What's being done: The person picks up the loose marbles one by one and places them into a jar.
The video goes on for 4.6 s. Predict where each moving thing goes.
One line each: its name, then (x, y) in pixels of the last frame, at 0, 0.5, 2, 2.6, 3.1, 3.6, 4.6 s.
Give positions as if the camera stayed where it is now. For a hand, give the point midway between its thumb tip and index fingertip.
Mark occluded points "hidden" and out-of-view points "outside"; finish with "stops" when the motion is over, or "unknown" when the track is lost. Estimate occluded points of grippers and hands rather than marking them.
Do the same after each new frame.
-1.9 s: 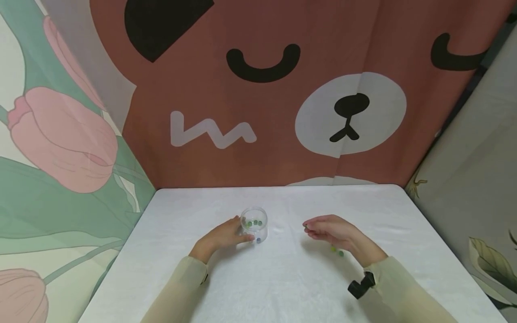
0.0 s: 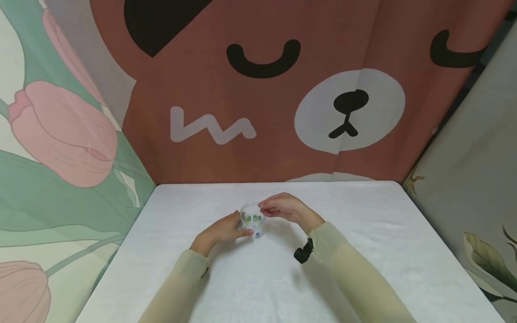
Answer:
right hand: (262, 206) (265, 210) (324, 235) (339, 243) (343, 251) (339, 252) (339, 252)

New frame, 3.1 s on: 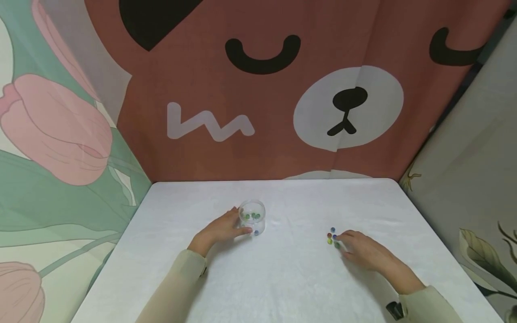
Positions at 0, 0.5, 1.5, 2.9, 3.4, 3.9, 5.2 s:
green glass marble: (337, 245) (337, 245) (337, 245) (302, 230) (292, 223) (282, 217) (259, 208)
right hand: (341, 249) (338, 250) (337, 249) (305, 228) (294, 222) (283, 215) (260, 206)

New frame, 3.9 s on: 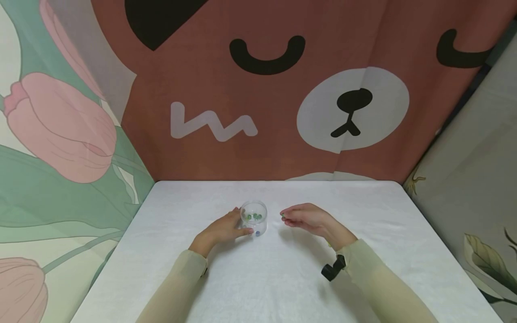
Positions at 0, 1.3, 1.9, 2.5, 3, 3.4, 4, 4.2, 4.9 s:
green glass marble: (284, 218) (260, 209) hidden hidden hidden hidden hidden hidden hidden
right hand: (284, 216) (262, 207) (264, 204) (279, 202) (296, 209) (311, 216) (331, 227) (334, 230) (335, 233)

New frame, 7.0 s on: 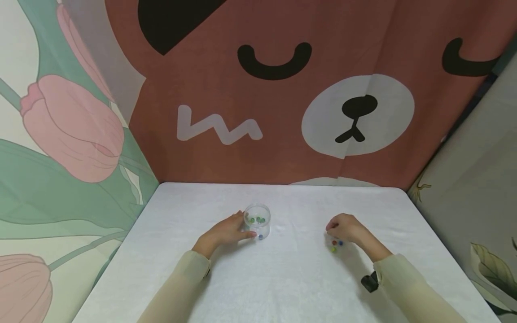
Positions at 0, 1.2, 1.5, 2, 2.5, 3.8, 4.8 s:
gray-blue marble: (327, 230) (301, 220) (295, 218) (286, 214) (273, 211) hidden hidden
right hand: (331, 233) (304, 221) (297, 219) (287, 214) (275, 211) (287, 211) (323, 229)

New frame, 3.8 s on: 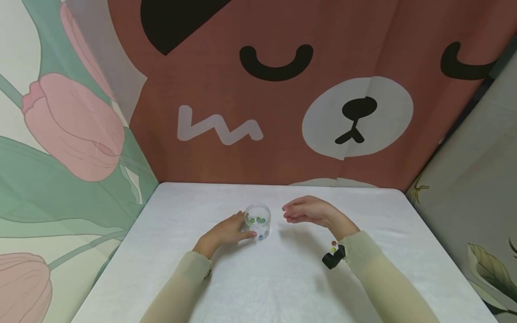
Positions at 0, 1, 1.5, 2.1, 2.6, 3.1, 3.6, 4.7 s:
deep blue marble: (340, 243) (340, 243) (340, 243) (341, 244) (337, 242) (329, 233) (313, 225) (275, 212)
right hand: (287, 211) (323, 229) (339, 241) (343, 247) (340, 243) (329, 233) (315, 226) (276, 210)

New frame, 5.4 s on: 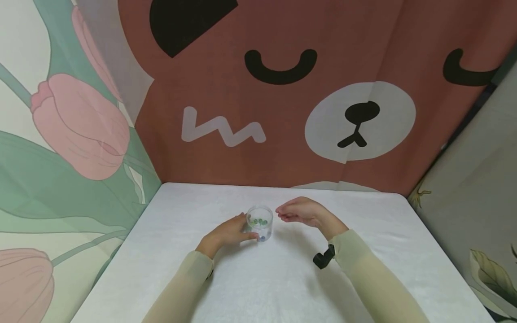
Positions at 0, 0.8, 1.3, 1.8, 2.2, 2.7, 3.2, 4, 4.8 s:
red marble: (335, 246) (335, 246) (335, 246) (335, 246) (335, 247) (336, 246) (330, 242) (311, 230) (290, 218)
right hand: (281, 212) (316, 227) (334, 240) (336, 248) (337, 250) (339, 249) (332, 245) (313, 230) (291, 218)

